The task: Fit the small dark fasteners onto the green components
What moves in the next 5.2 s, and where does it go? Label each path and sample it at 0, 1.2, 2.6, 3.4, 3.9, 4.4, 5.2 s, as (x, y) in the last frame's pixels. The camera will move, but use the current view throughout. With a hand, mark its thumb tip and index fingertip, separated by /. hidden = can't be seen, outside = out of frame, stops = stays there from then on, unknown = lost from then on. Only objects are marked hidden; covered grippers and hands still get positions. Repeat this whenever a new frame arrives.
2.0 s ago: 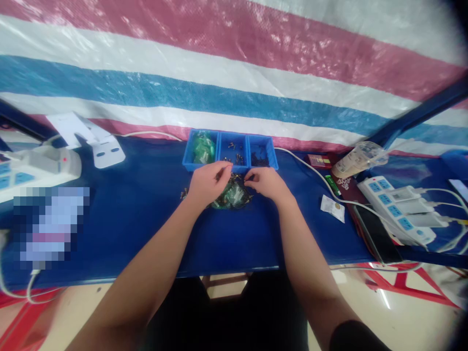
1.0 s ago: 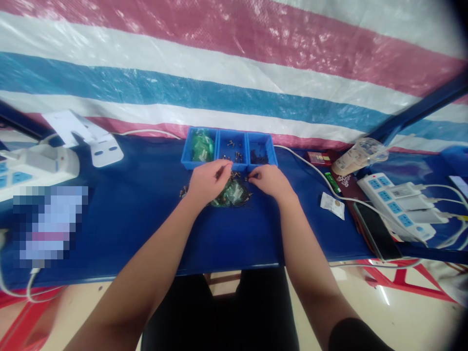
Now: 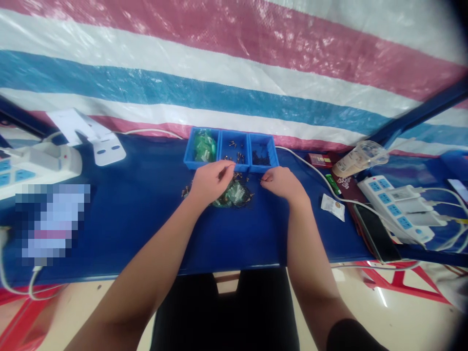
right hand: (262, 185)/(260, 186) (240, 171)/(237, 165) (239, 174)/(238, 167) (239, 173)/(238, 169) stops

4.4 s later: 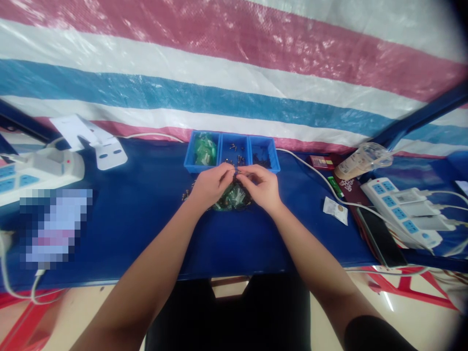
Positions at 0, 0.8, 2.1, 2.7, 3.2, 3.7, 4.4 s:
right hand: (239, 176)/(238, 171) (241, 174)/(238, 169) (239, 176)/(238, 170) (250, 169)/(247, 165) (358, 229)/(377, 225) unknown

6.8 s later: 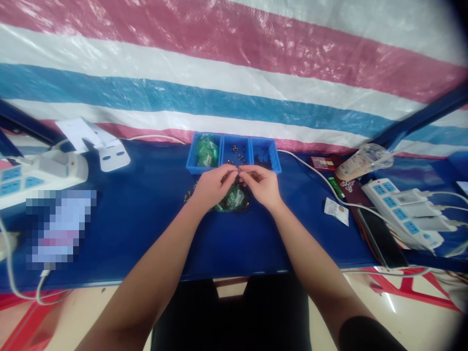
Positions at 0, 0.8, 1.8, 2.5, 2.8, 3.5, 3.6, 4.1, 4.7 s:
small clear plastic bag: (235, 198) (235, 198) (235, 198) (235, 198) (235, 198) (235, 198) (235, 198) (236, 199) (240, 167)
left hand: (235, 175)/(237, 173) (236, 176)/(238, 174) (235, 174)/(236, 172) (235, 174)/(236, 172) (232, 173)/(235, 169) (231, 173)/(232, 171) (231, 173)/(232, 171) (228, 171)/(230, 170) (232, 168)/(230, 162)
right hand: (240, 174)/(239, 170) (240, 176)/(238, 171) (240, 175)/(241, 171) (240, 176)/(238, 171) (242, 172)/(242, 162) (283, 191)/(267, 179) (264, 179)/(250, 175) (241, 196)/(241, 194) (247, 172)/(250, 174)

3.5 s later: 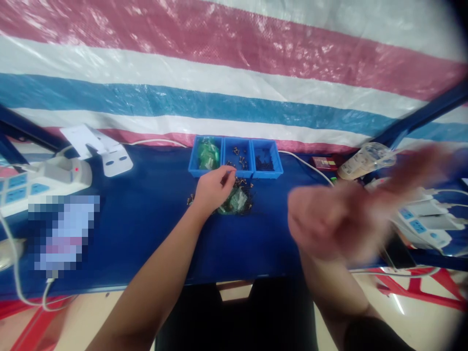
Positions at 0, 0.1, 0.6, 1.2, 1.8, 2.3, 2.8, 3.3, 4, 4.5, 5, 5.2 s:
small clear plastic bag: (238, 200) (238, 200) (238, 202) (242, 169) (240, 173) (240, 171) (241, 168) (240, 169) (240, 169) (242, 175) stops
right hand: (287, 193)/(270, 182) (266, 181)/(253, 178) (243, 198)/(243, 196) (249, 174)/(252, 176) (247, 169)/(249, 173) (249, 171)/(250, 169) (248, 172)/(251, 163) (249, 170)/(249, 169) (248, 172)/(253, 167) (249, 170)/(250, 161) (250, 170)/(248, 169) (251, 169)/(253, 162)

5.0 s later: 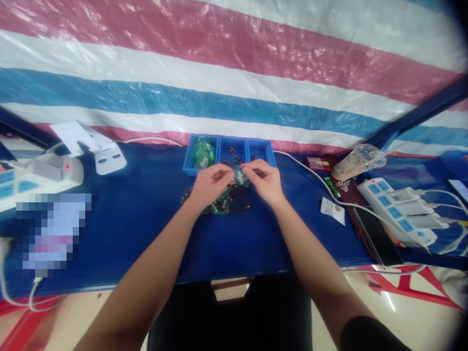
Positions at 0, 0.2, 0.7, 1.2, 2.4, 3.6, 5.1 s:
small clear plastic bag: (239, 176) (239, 175) (235, 168) (235, 167) (202, 160) stops
left hand: (235, 175)/(233, 176) (233, 173)/(231, 175) (231, 170)/(229, 173) (229, 171)/(228, 167) (205, 163)/(206, 159) (231, 175)/(232, 173) (231, 174)/(232, 171)
right hand: (244, 169)/(242, 168) (245, 168)/(247, 161) (246, 165)/(247, 162) (241, 170)/(246, 168) (251, 186)/(245, 183) (238, 175)/(236, 167) (237, 175)/(238, 170)

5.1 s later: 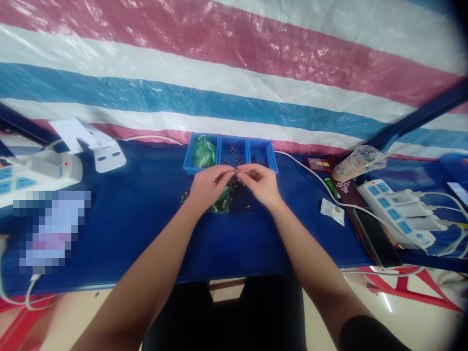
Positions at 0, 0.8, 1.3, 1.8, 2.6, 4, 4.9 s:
right hand: (237, 175)/(238, 170) (237, 175)/(237, 168) (236, 178)/(237, 172) (237, 178)/(238, 173) (237, 175)/(237, 170) (259, 186)/(253, 186) (243, 180)/(243, 178)

